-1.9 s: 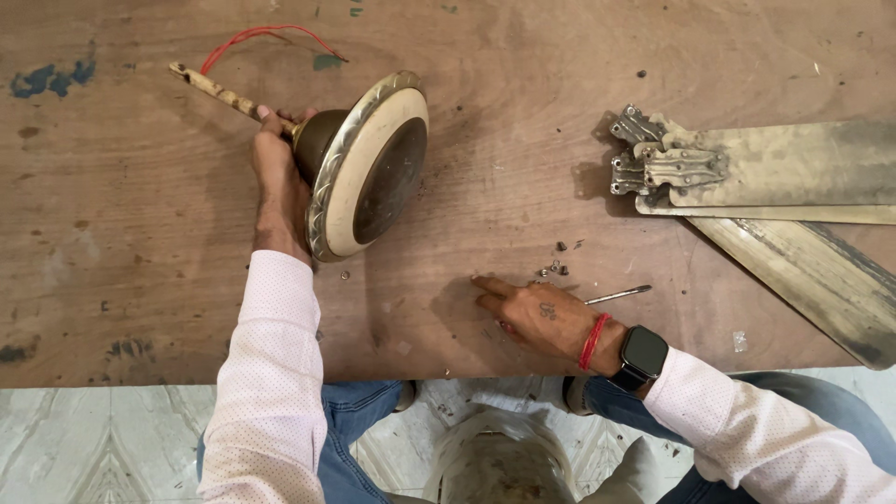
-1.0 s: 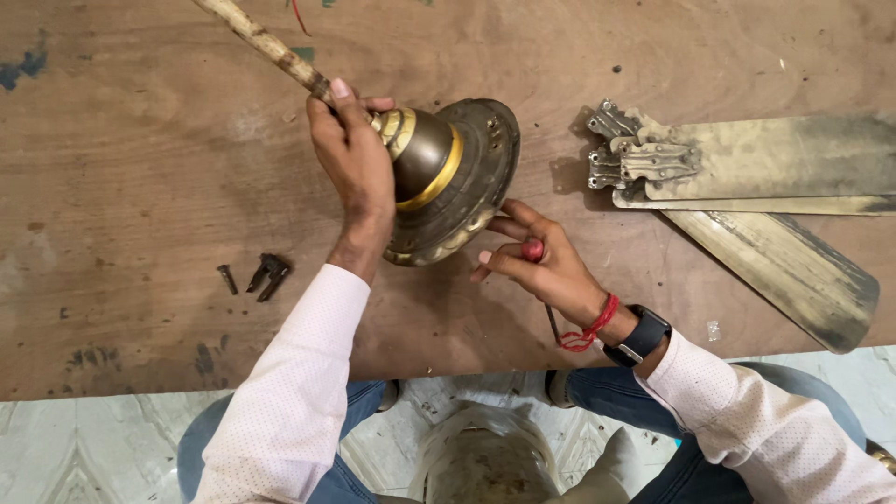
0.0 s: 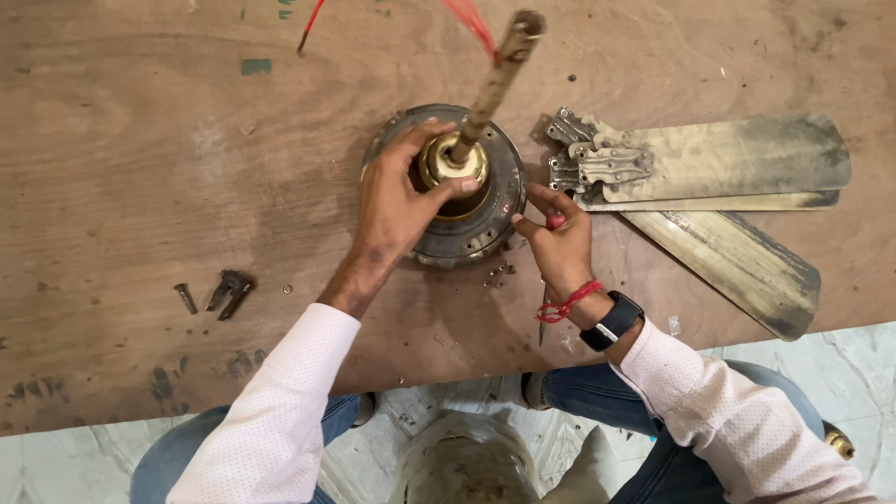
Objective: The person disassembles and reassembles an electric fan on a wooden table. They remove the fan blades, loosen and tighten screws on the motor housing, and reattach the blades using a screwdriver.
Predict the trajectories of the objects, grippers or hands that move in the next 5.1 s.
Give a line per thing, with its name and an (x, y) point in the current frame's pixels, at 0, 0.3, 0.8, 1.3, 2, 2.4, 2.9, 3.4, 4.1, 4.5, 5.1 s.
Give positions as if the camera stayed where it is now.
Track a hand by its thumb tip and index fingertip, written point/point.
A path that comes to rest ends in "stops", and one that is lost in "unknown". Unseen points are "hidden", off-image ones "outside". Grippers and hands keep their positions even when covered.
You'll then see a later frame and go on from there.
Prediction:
ceiling fan motor with downrod and red wires: (448, 182) (450, 183) (452, 177) (453, 179) (456, 169) (458, 171) (460, 172) (462, 172) (463, 170) (450, 166) (426, 169)
red-handled screwdriver: (547, 284) (554, 294) (553, 270) (542, 307) (547, 287) (542, 296) (536, 302) (535, 303) (544, 286) (534, 278) (537, 278)
left hand: (470, 174)/(453, 131) (398, 163)/(389, 136) (388, 205)/(369, 206) (378, 194)/(363, 182) (407, 253)/(411, 252) (342, 211)/(343, 202) (367, 173)/(349, 158) (390, 181)/(353, 165) (397, 190)/(384, 187) (387, 191)/(377, 186) (368, 201)/(350, 197)
right hand: (515, 219)/(529, 186) (510, 234)/(533, 205) (539, 194)/(555, 182) (501, 246)/(498, 246) (554, 211)/(553, 202) (548, 223)/(555, 219) (535, 232)/(537, 223) (527, 233)/(525, 227) (527, 223)/(533, 213) (517, 215)/(521, 207) (501, 209)/(504, 200)

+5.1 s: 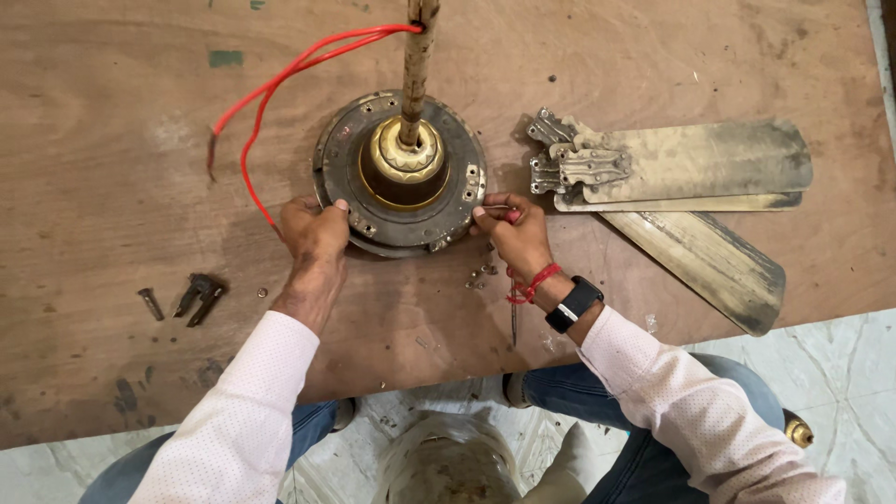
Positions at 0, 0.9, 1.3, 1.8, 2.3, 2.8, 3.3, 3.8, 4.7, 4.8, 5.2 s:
red-handled screwdriver: (512, 280) (603, 172) (614, 203) (575, 223) (579, 250) (569, 263) (514, 243) (574, 183) (584, 164) (591, 159) (565, 175)
dusty grey fan blade: (676, 162) (682, 155) (685, 157) (625, 198) (620, 247) stops
cream fan blade: (672, 204) (672, 204) (672, 204) (672, 204) (672, 204) (672, 204) (672, 204) (655, 161) (665, 152) stops
left hand: (341, 201)/(322, 196) (427, 229)/(413, 200) (444, 253)/(460, 208) (446, 255)/(457, 229) (442, 259)/(456, 234) (447, 252)/(455, 223) (445, 255)/(453, 230) (449, 257)/(456, 223) (444, 256)/(457, 223) (440, 254)/(458, 224) (459, 255)/(458, 224)
right hand: (477, 211)/(480, 202) (576, 183)/(575, 144) (581, 191)/(568, 144) (497, 227)/(481, 186) (499, 238)/(474, 193) (493, 252)/(479, 210) (494, 249)/(477, 210) (551, 202)/(545, 153) (560, 167)/(572, 147) (565, 162)/(584, 150) (492, 240)/(494, 203)

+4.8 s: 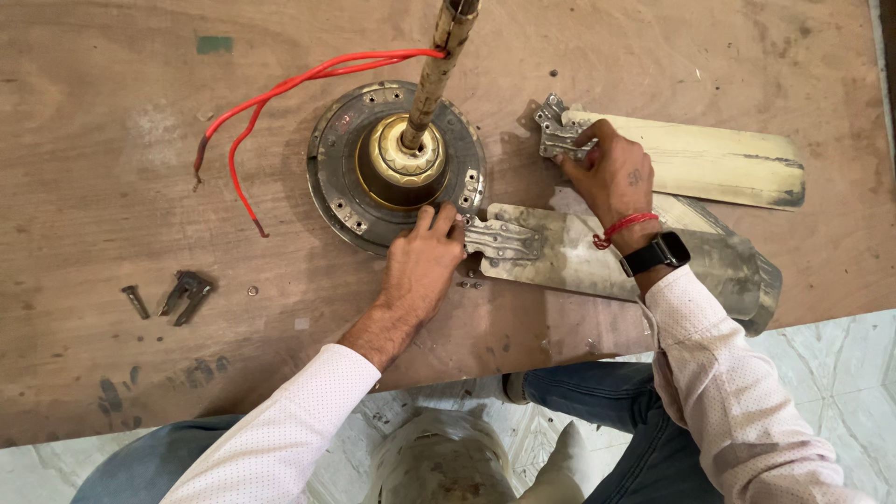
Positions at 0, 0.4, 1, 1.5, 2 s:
red-handled screwdriver: (591, 158) (566, 175) (523, 203) stops
dusty grey fan blade: (616, 256) (619, 257) (621, 240) (615, 233) (617, 231)
left hand: (434, 254)/(453, 223) (454, 256)/(454, 224) (434, 255)/(452, 217) stops
right hand: (564, 161)/(584, 149) (490, 242)/(492, 203) (495, 228)/(502, 182) (486, 211)/(490, 170) (487, 211)/(483, 167)

